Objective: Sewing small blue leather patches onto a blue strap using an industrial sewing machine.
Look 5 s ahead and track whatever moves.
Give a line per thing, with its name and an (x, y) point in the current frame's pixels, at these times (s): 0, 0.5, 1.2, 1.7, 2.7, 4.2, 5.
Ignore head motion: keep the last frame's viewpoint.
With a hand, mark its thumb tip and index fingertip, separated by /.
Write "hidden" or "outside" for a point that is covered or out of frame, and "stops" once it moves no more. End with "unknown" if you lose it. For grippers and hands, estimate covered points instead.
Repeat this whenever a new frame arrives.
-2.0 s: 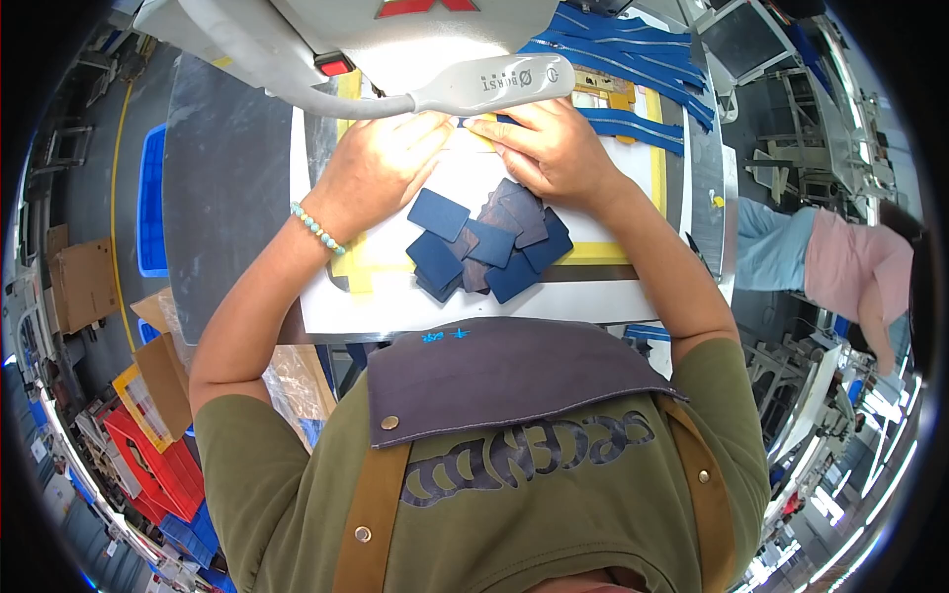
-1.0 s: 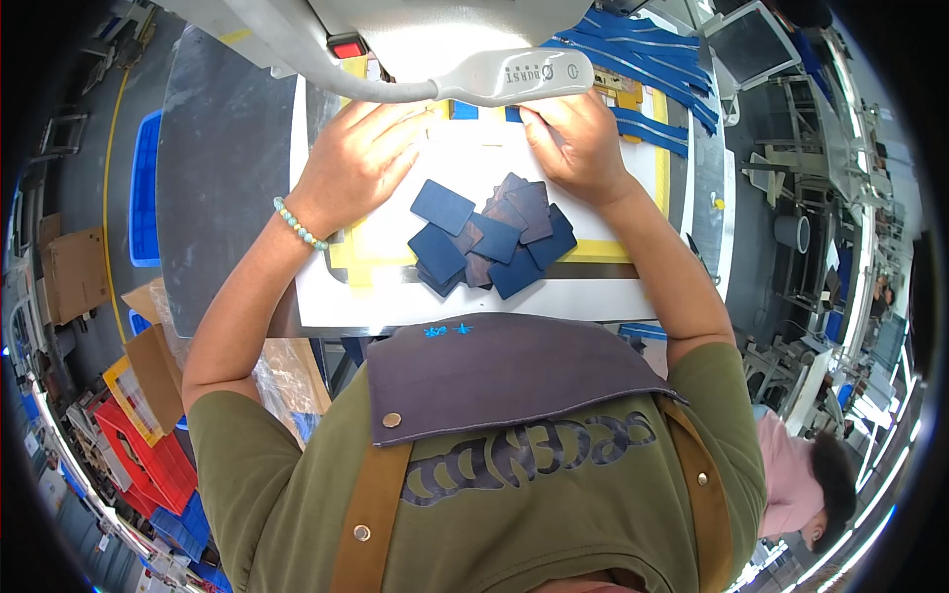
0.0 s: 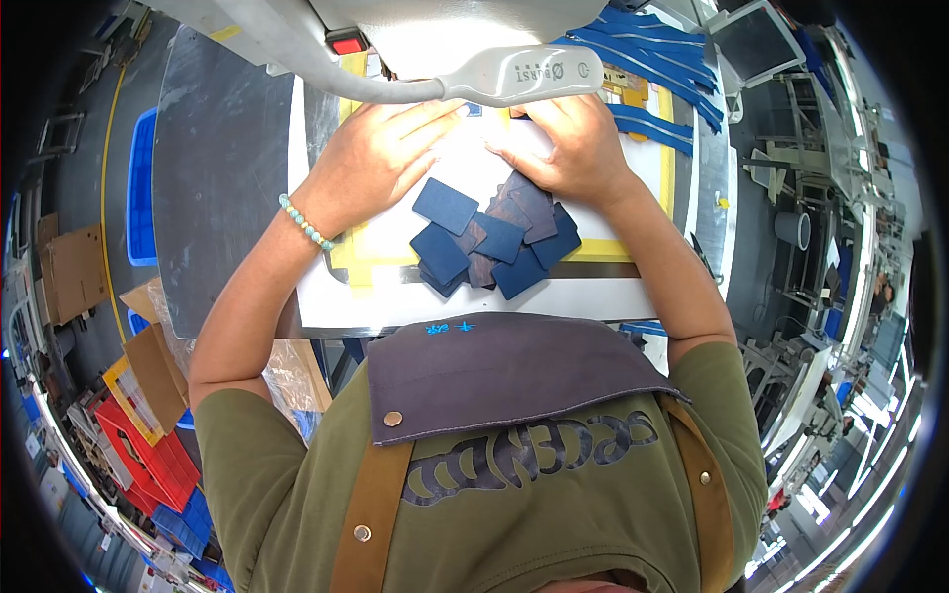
blue zipper strap: (590, 116) (595, 116) (657, 141) (659, 131) stops
small blue leather patch: (472, 110) (469, 107) (466, 103) (468, 152) (469, 151) (471, 109) (470, 106)
left hand: (432, 153)/(454, 118) (422, 145)/(440, 113) (439, 113)/(438, 105) (438, 141)/(450, 141) (456, 166)/(453, 135) (440, 117)/(449, 106) (429, 123)/(453, 110)
right hand: (498, 148)/(511, 110) (521, 91)/(522, 61) (585, 112)/(585, 88) (509, 171)/(508, 139) (499, 170)/(491, 161) (510, 140)/(490, 114) (506, 149)/(493, 118)

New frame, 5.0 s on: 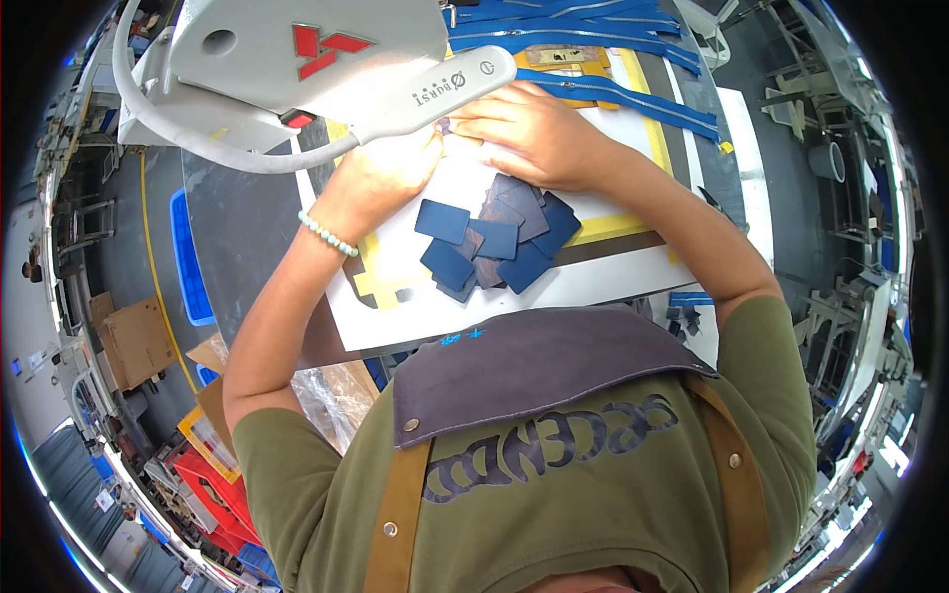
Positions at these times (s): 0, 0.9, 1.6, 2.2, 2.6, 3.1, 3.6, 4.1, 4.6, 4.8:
blue zipper strap: (620, 95) (615, 101) (559, 98) (555, 97) (554, 101) (513, 103) (530, 111) (530, 106) stops
left hand: (416, 151)/(433, 134) (423, 161)/(440, 142) (429, 169)/(432, 144) (440, 156)/(437, 127) (433, 161)/(431, 138) (435, 156)/(433, 131) stops
right hand: (488, 155)/(467, 131) (556, 101)/(562, 87) (506, 121)/(486, 111) (503, 124)/(490, 115) (502, 126)/(490, 118) (615, 75)/(589, 57) (488, 60)/(467, 32) (521, 115)/(503, 112) stops

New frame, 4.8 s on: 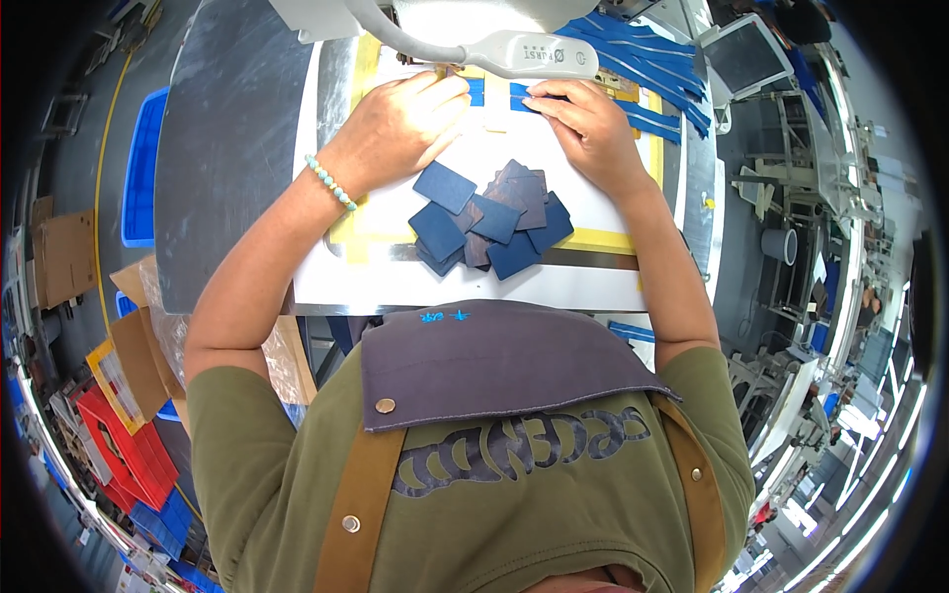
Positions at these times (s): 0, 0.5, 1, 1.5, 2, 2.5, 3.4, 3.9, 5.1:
blue zipper strap: (575, 104) (588, 107) (586, 106) (585, 105) (589, 106) (598, 106) (588, 108) stops
small blue leather patch: hidden (454, 90) (457, 100) (460, 103) stops
left hand: (456, 128)/(461, 102) (428, 134)/(436, 110) (427, 147)/(438, 103) (435, 151)/(444, 112) (419, 147)/(424, 102) (423, 150)/(436, 98) (445, 141)/(454, 111) (435, 133)/(448, 109) (424, 138)/(443, 112)
right hand: (548, 117)/(534, 105) (496, 131)/(477, 108) (493, 137)/(472, 107) (490, 131)/(475, 110) (529, 108)/(527, 95) (520, 110)/(514, 94) (507, 130)/(490, 109) (510, 128)/(493, 107) (507, 131)/(484, 106)

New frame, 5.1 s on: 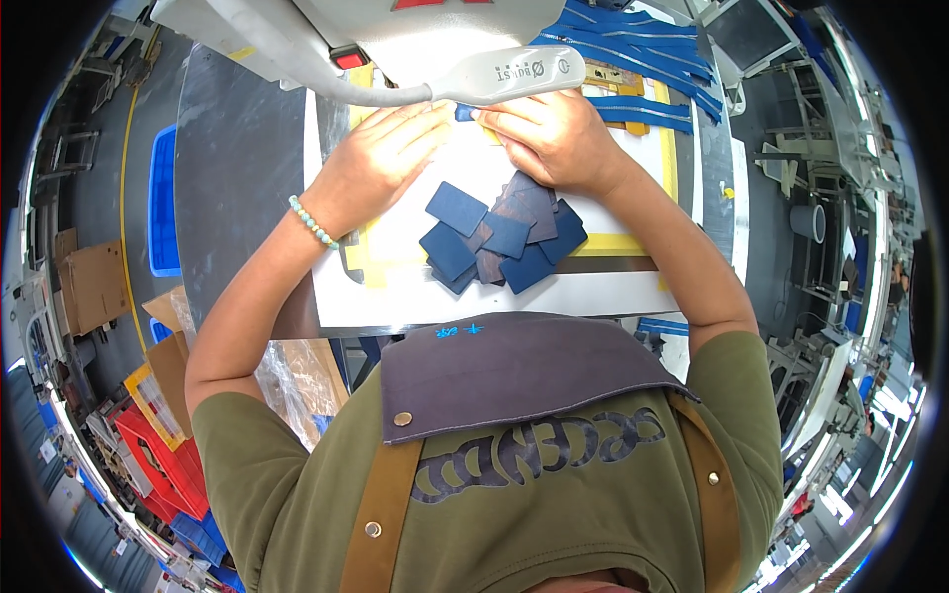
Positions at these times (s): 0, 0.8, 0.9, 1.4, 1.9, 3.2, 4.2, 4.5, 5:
left hand: (428, 157)/(443, 129) (428, 157)/(443, 125) (430, 159)/(444, 124) (431, 159)/(450, 131) (436, 144)/(457, 126) (429, 147)/(456, 127) (429, 144)/(456, 128) stops
right hand: (510, 140)/(483, 119) (507, 143)/(478, 113) (507, 142)/(477, 112) (513, 141)/(487, 116) (525, 141)/(509, 120) (527, 153)/(505, 119) (525, 146)/(507, 123) stops

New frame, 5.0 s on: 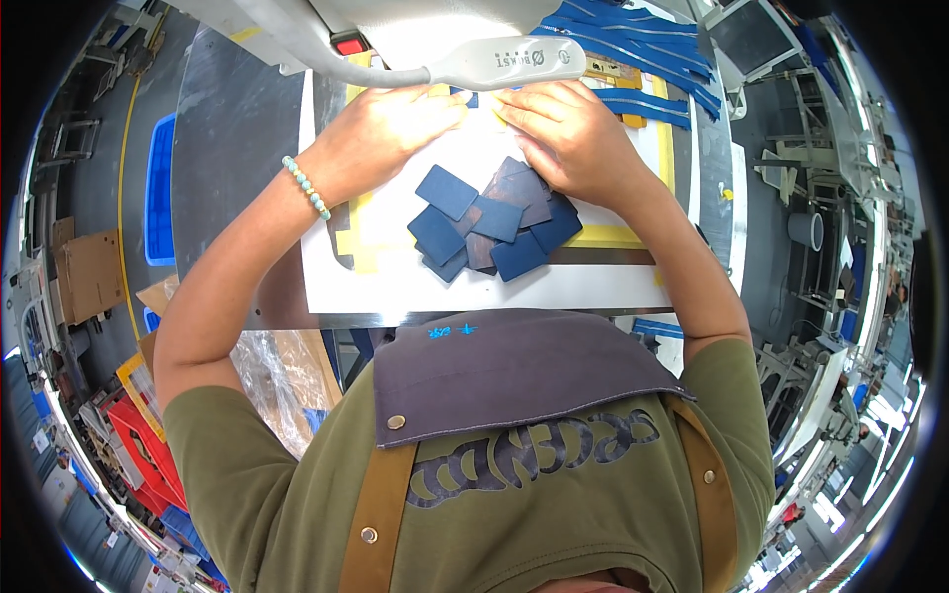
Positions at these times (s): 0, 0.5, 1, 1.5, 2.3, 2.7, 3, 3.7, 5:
blue zipper strap: (587, 99) (589, 99) (594, 87) (598, 88) (590, 143) (609, 243) (561, 240) (599, 196) (649, 133)
small blue leather patch: (467, 98) (463, 94) hidden hidden (482, 95) (526, 140) (476, 121) (498, 119) (581, 20)
left hand: (431, 127)/(454, 114) (433, 129)/(453, 115) (410, 119)/(429, 94) (395, 125)/(412, 94) (479, 289)/(528, 229) (493, 178)/(517, 165) (443, 129)/(468, 130) (484, 146)/(491, 142) (448, 133)/(437, 123)
right hand: (529, 138)/(505, 112) (524, 139)/(509, 117) (519, 126)/(506, 101) (524, 120)/(509, 97) (530, 122)/(533, 113) (552, 220)/(570, 219) (518, 216)/(529, 198) (528, 136)/(525, 136) (605, 43)/(605, 27)

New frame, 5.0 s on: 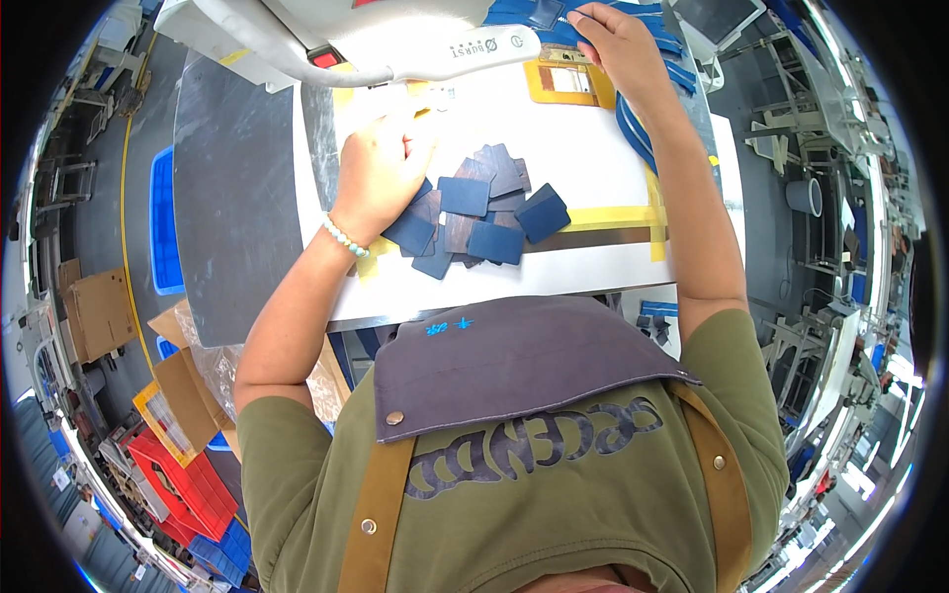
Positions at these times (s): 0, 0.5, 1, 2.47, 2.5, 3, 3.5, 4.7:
blue zipper strap: (626, 111) (565, 192) (547, 181) (555, 169) (555, 170) (570, 163) stops
small blue leather patch: (546, 13) (460, 155) (434, 115) (441, 123) (442, 126) (454, 128) (457, 117) (452, 120)
left hand: (433, 134)/(422, 126) (483, 200)/(490, 179) (399, 111)/(425, 98) (429, 125)/(433, 129) (430, 125)/(434, 131) (448, 130)/(446, 137) (434, 119)/(445, 144) (440, 121)/(444, 135)
right hand: (571, 32)/(569, 17) (497, 174)/(488, 180) (478, 151)/(480, 162) (484, 133)/(482, 149) (482, 133)/(478, 145) (466, 140)/(461, 137) (479, 120)/(477, 143) (474, 148)/(464, 123)

